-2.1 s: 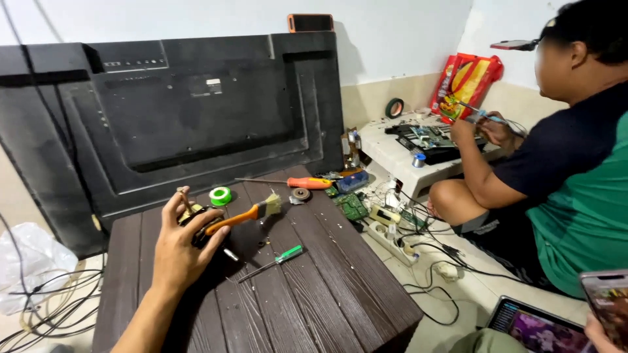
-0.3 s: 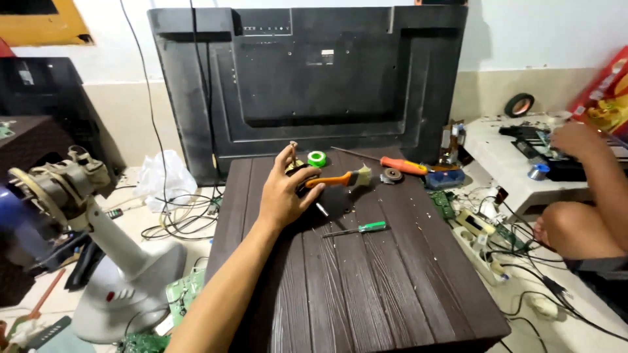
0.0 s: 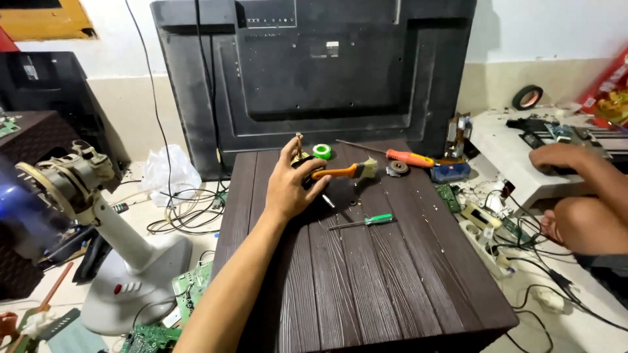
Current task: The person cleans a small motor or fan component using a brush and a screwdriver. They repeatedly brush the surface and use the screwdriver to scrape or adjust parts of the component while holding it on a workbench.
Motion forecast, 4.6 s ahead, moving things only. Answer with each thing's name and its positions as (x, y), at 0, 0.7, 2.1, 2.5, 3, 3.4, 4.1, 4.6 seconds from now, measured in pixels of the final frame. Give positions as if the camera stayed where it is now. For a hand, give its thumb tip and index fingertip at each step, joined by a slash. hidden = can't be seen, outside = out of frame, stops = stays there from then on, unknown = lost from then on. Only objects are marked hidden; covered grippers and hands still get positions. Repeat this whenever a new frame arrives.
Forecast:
small metal fan motor: (308, 169) (306, 170) (308, 173) (311, 175) (313, 174) (310, 173) (299, 164) (295, 169)
orange-handled paintbrush: (345, 172) (344, 171) (359, 159) (372, 158) (380, 161) (365, 169) (351, 186) (347, 192)
left hand: (328, 179)/(323, 164) (327, 176)/(323, 164) (324, 189)/(307, 150) (323, 193)/(315, 154) (329, 190)/(307, 155) (324, 182)/(307, 148) (279, 151)/(295, 153) (267, 149)/(299, 154)

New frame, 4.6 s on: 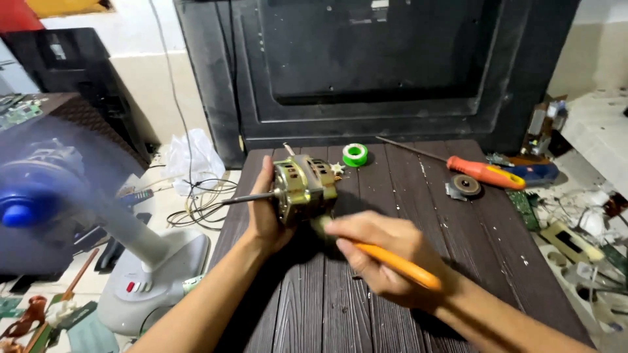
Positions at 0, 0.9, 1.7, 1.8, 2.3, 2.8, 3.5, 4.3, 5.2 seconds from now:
small metal fan motor: (305, 187) (312, 185) (302, 183) (306, 186) (310, 190) (320, 191) (320, 192) (324, 193) (329, 197)
orange-handled paintbrush: (373, 251) (413, 191) (401, 206) (405, 208) (409, 206) (389, 201) stops
small green-handled screwdriver: (400, 280) (400, 280) (400, 280) (400, 280) (400, 280) (395, 281) (429, 220) (420, 193) (396, 213)
left hand: (267, 159)/(313, 165) (286, 158)/(313, 160) (289, 165)/(287, 154) (298, 169)/(291, 154) (325, 186)/(305, 155) (345, 203)/(323, 159) (347, 202)/(321, 162) (344, 209)/(318, 156) (348, 223)/(326, 164)
right hand: (348, 246)/(331, 234) (407, 183)/(391, 173) (405, 198)/(401, 193) (407, 199)/(404, 195) (411, 205)/(394, 193) (401, 276)/(406, 267) (426, 224)/(430, 228) (415, 194)/(411, 187) (386, 209)/(377, 197)

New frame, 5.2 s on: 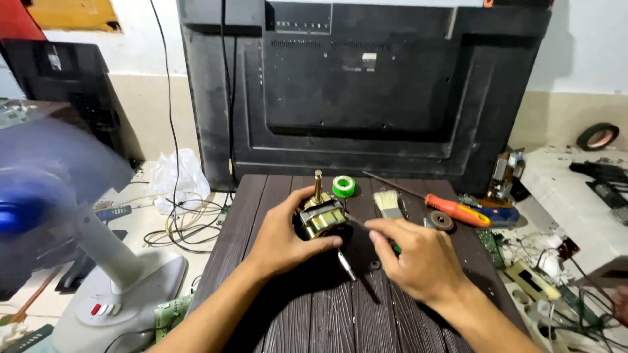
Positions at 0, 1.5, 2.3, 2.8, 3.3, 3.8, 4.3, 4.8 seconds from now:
small metal fan motor: (323, 220) (308, 209) (308, 211) (308, 211) (311, 215) (311, 213) (314, 217) (315, 211)
small green-handled screwdriver: (383, 238) (372, 236) (372, 243) (371, 244) (379, 230) (370, 237) (384, 232) (405, 214)
left hand: (339, 244)/(321, 190) (301, 198)/(300, 183) (303, 200)/(300, 183) (305, 199)/(302, 183) (315, 213)/(303, 184) (311, 207)/(300, 183) (320, 218)/(304, 188) (334, 227)/(302, 192)
right hand: (374, 234)/(366, 224) (367, 241)/(374, 235) (362, 246)/(377, 237) (366, 245)/(378, 243) (368, 231)/(379, 228) (364, 245)/(377, 243) (370, 231)/(384, 242) (406, 219)/(406, 226)

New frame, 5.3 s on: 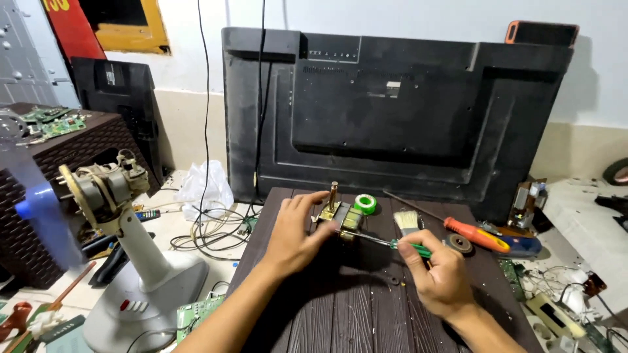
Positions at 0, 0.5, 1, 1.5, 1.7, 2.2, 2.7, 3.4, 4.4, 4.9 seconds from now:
small metal fan motor: (341, 221) (343, 221) (344, 222) (344, 220) (343, 222) (343, 226) (345, 233) (340, 231) (347, 230) (345, 229)
small green-handled screwdriver: (391, 243) (393, 245) (391, 246) (392, 244) (392, 245) (388, 254) (382, 261) (396, 253) (395, 246) (379, 257)
left hand: (337, 224)/(328, 194) (328, 224)/(332, 201) (328, 226)/(332, 202) (330, 228)/(332, 203) (329, 228)/(332, 203) (333, 225)/(333, 206) (336, 230)/(350, 210) (334, 230)/(345, 210) (336, 234)/(345, 199) (335, 221)/(346, 206)
right hand: (404, 246)/(400, 250) (401, 242)/(401, 257) (399, 245)/(396, 258) (403, 242)/(401, 258) (402, 242)/(400, 258) (390, 252)/(382, 267) (379, 259)/(378, 281) (394, 245)/(397, 251) (404, 244)/(406, 263) (377, 263)/(391, 272)

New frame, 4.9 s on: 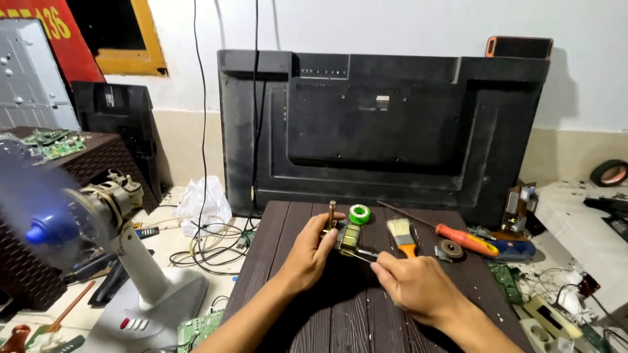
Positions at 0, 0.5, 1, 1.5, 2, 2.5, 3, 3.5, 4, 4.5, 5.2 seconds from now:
small metal fan motor: (343, 238) (348, 244) (349, 241) (344, 234) (350, 238) (351, 241) (347, 245) stops
orange-handled paintbrush: (406, 247) (406, 247) (406, 247) (406, 247) (406, 251) (417, 228) (440, 230) (378, 181) (368, 190) (387, 165) (379, 217)
small green-handled screwdriver: (377, 264) (371, 264) (373, 256) (390, 290) (390, 301) stops
left hand: (333, 231)/(343, 216) (335, 234)/(347, 223) (339, 232)/(348, 220) (343, 238)/(332, 209) (335, 220)/(346, 221) (341, 230)/(343, 211) (352, 279)/(342, 225) (346, 285)/(342, 229) (349, 290)/(349, 229) (351, 290)/(345, 225) (357, 285)/(345, 227)
right hand: (375, 270)/(389, 278) (370, 270)/(385, 276) (369, 262)/(395, 282) (375, 291)/(394, 294) (401, 264)/(413, 256) (419, 244)/(404, 227) (442, 227)/(423, 227) (370, 171)/(364, 187) (361, 186)/(359, 196) (376, 163)/(375, 170) (366, 219)/(361, 225)

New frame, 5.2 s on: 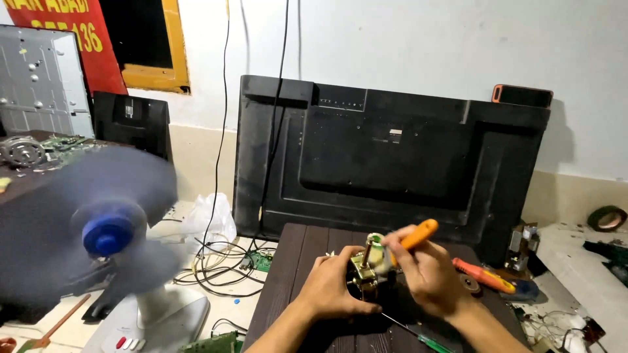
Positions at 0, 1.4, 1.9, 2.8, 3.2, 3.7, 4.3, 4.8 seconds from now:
small metal fan motor: (369, 275) (367, 273) (381, 279) (353, 260) (355, 259) (361, 258) (357, 257) (347, 248)
orange-handled paintbrush: (404, 245) (403, 277) (456, 260) (431, 297) (432, 301) (410, 301) (413, 298) (409, 295)
left hand: (378, 313)/(364, 253) (380, 300)/(369, 244) (383, 308)/(396, 261) (369, 266)/(357, 241) (362, 260)/(355, 239) (361, 256)/(351, 227) (358, 255)/(347, 219) (356, 252)/(342, 228)
right hand: (391, 247)/(384, 252) (396, 286)/(402, 289) (432, 259)/(425, 258) (407, 289)/(399, 279) (405, 288)/(397, 283) (392, 293)/(381, 289) (397, 292)/(390, 273) (394, 291)/(388, 272)

